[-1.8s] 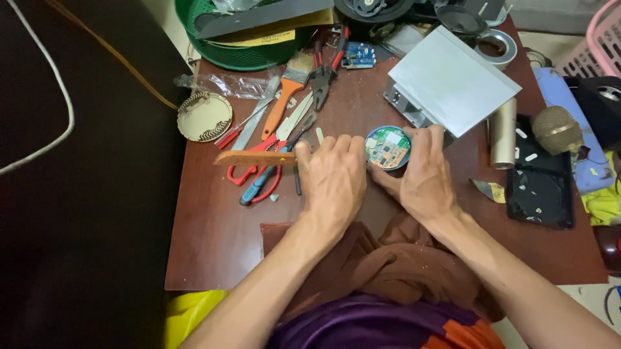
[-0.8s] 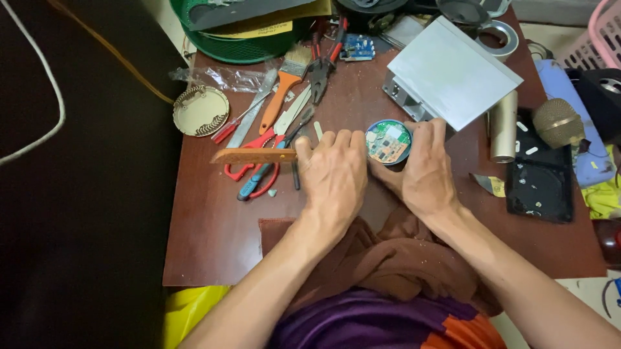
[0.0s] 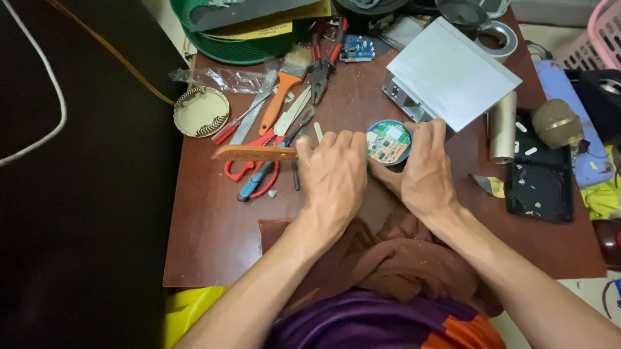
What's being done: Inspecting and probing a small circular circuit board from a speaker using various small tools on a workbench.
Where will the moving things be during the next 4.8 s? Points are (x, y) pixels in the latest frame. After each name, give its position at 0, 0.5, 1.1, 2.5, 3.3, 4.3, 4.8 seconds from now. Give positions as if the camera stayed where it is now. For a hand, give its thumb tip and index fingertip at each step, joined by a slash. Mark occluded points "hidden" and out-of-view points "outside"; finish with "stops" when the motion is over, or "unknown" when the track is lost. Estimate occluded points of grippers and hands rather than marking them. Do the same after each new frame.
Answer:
round blue speaker with circuit board: (388, 143) (386, 143) (387, 142) (387, 143) (387, 142) (377, 148) (377, 157)
wooden-handled knife: (289, 154) (288, 156) (289, 156) (287, 154) (286, 155) (264, 172) (268, 171)
left hand: (354, 152)/(356, 155) (350, 153)/(354, 155) (350, 153)/(355, 152) (348, 152)/(355, 152) (351, 152)/(353, 153) (339, 158)/(328, 159) (347, 156)/(335, 158)
right hand: (370, 160)/(406, 126) (371, 159)/(405, 128) (371, 161)/(405, 127) (370, 159)/(406, 126) (371, 157)/(405, 126) (370, 170)/(386, 120) (356, 174)/(385, 134)

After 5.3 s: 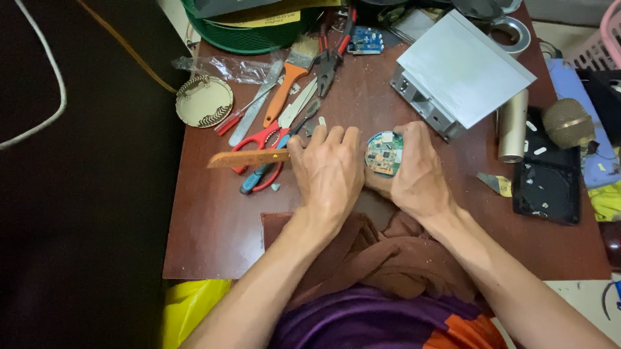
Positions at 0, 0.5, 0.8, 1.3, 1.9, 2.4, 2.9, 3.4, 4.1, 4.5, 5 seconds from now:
round blue speaker with circuit board: (386, 154) (388, 143) (386, 141) (388, 139) (388, 139) (385, 141) (377, 146) (379, 140) (380, 147) (380, 155) (380, 156)
wooden-handled knife: (282, 155) (249, 168) (245, 179) (226, 258) (259, 205) stops
small black screwdriver: (298, 163) (298, 163) (298, 163) (298, 163) (291, 155) (302, 172) (340, 166) (351, 154) (356, 165) (353, 167) (354, 174)
left hand: (360, 144)/(353, 149) (329, 153)/(319, 153) (325, 164)/(314, 166) (296, 157)/(292, 156) (296, 167)/(291, 161) (306, 174)/(294, 174) (355, 169)/(359, 169) (363, 154)/(367, 152) (366, 164)/(369, 153) (363, 167)/(366, 157) (361, 172)/(367, 164)
right hand: (379, 160)/(392, 134) (372, 158)/(401, 119) (372, 156)/(397, 115) (386, 153)/(391, 162) (360, 174)/(378, 166) (369, 153)/(391, 121) (368, 163)/(381, 150) (372, 157)/(371, 159) (367, 160)/(384, 120) (362, 165)/(378, 130) (360, 165)/(374, 133)

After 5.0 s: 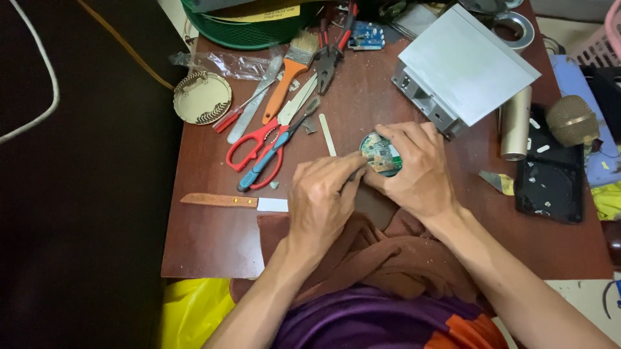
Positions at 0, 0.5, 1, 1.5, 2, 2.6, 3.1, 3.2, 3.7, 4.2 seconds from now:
small black screwdriver: (355, 174) (359, 176) (357, 170) (360, 166) (360, 164) (351, 159) (349, 161) (351, 160) (355, 159) (359, 156)
left hand: (362, 170)/(368, 162) (364, 170)/(369, 160) (361, 166)/(367, 157) (360, 165)/(368, 156) (362, 162)/(368, 154) (354, 161)/(352, 163) (357, 158)/(355, 160) stops

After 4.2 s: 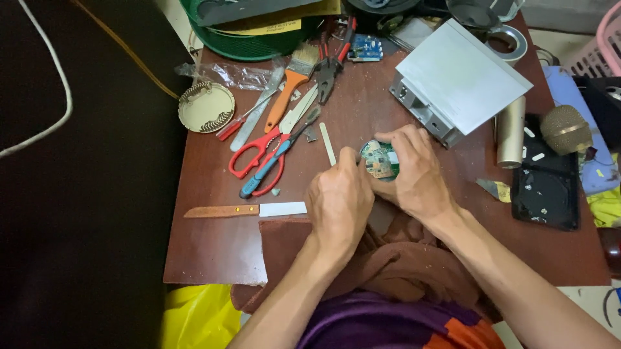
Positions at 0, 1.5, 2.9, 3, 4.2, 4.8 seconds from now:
right hand: (369, 165)/(376, 141) (359, 176)/(379, 140) (363, 169)/(380, 145) (361, 174)/(378, 142) stops

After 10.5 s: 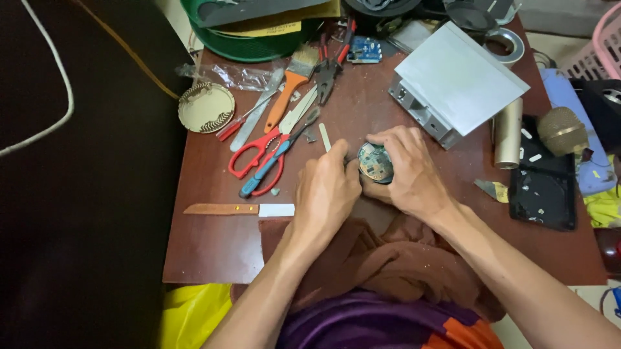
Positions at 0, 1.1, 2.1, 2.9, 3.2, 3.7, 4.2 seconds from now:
right hand: (358, 175)/(371, 146) (361, 172)/(381, 124) (363, 167)/(373, 131) (364, 168)/(373, 132) (364, 168)/(373, 132) (361, 167)/(372, 131) (366, 164)/(379, 135)

